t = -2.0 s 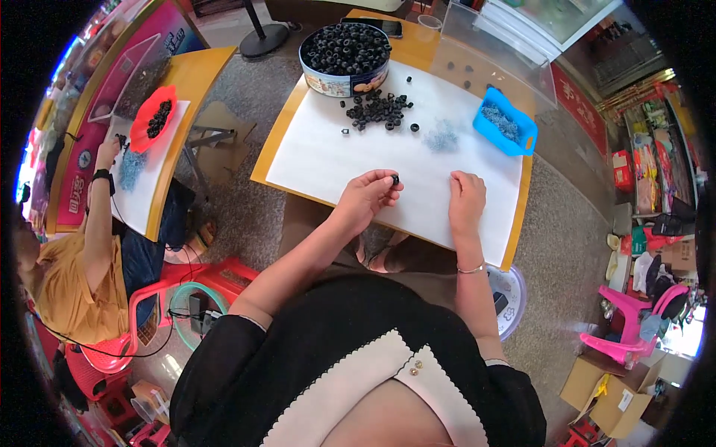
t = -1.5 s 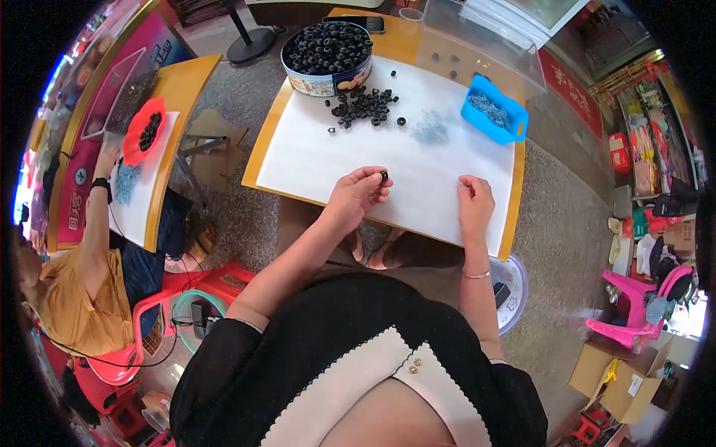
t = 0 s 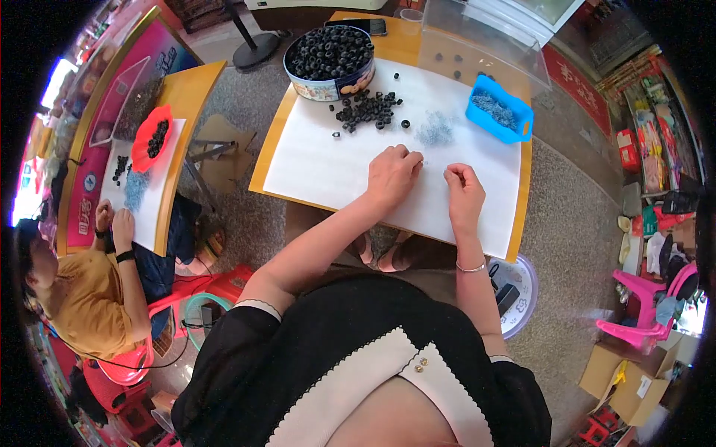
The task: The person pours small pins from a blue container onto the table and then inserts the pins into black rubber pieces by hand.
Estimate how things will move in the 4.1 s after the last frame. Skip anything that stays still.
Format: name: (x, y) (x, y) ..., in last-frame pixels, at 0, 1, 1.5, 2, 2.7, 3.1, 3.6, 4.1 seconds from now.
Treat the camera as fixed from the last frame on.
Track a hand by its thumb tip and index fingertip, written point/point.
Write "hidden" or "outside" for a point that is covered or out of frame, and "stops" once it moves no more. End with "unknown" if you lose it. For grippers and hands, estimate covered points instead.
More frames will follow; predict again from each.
round black rubber piece: hidden (385, 174) (403, 190) (399, 189) (365, 184) (357, 175) (363, 167) (395, 177)
small black rubber insert: hidden hidden hidden hidden hidden (355, 129) (391, 156) (407, 179)
small metal pin: hidden (426, 180) (408, 190) (403, 191) hidden hidden hidden hidden
left hand: (420, 165)/(419, 159) (383, 175)/(388, 167) (396, 189)/(403, 183) (394, 190)/(400, 183) (358, 183)/(369, 176) (347, 176)/(359, 170) (354, 168)/(365, 161) (387, 180)/(396, 170)
right hand: (451, 172)/(451, 170) (430, 183)/(429, 179) (411, 192)/(411, 188) (409, 194)/(409, 191) (404, 131)/(405, 129) (360, 130)/(358, 126) (395, 154)/(385, 146) (414, 186)/(411, 175)

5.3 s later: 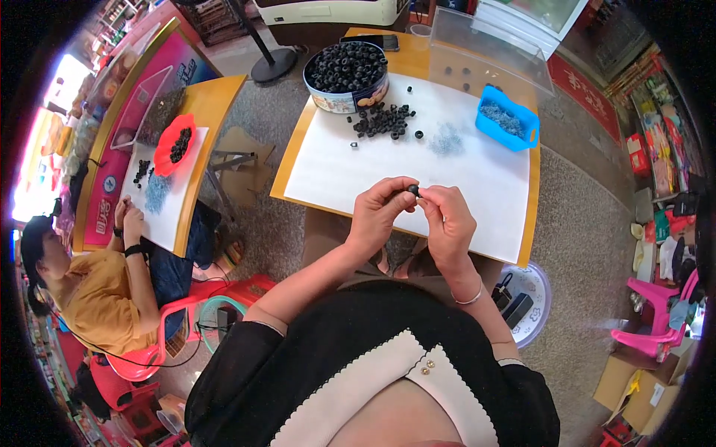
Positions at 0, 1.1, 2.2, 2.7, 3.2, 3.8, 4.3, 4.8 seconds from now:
round black rubber piece: (413, 191) (420, 203) (421, 241) (418, 239) (422, 225) (424, 220) (419, 211) (417, 210)
small black rubber insert: (420, 194) hidden hidden hidden hidden hidden hidden (424, 212)
left hand: (411, 195)/(414, 184) (414, 201)/(411, 167) (416, 233)/(425, 213) (414, 230)/(420, 206) (416, 221)/(432, 208) (413, 213)/(431, 211) (412, 208)/(426, 202) (409, 209)/(421, 202)
right hand: (425, 200)/(425, 192) (419, 214)/(410, 196) (415, 248)/(415, 227) (414, 246)/(412, 223) (421, 231)/(416, 210) (420, 224)/(418, 210) (423, 219)/(424, 198) (430, 217)/(429, 206)

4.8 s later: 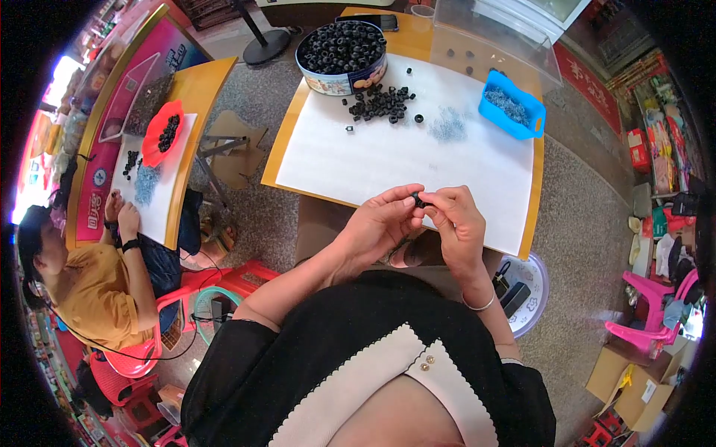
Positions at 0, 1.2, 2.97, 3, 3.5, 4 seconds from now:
round black rubber piece: (417, 200) (418, 201) (428, 219) (428, 219) (434, 220) (429, 216)
left hand: (409, 199)/(421, 192) (414, 207)/(419, 195) (422, 220)/(423, 176) (423, 218)/(423, 175) (429, 215)/(435, 184) (421, 215)/(431, 182)
right hand: (431, 209)/(430, 197) (431, 210)/(432, 202) (425, 227)/(417, 205) (425, 226)/(418, 204) (429, 226)/(428, 203) (425, 226)/(420, 203)

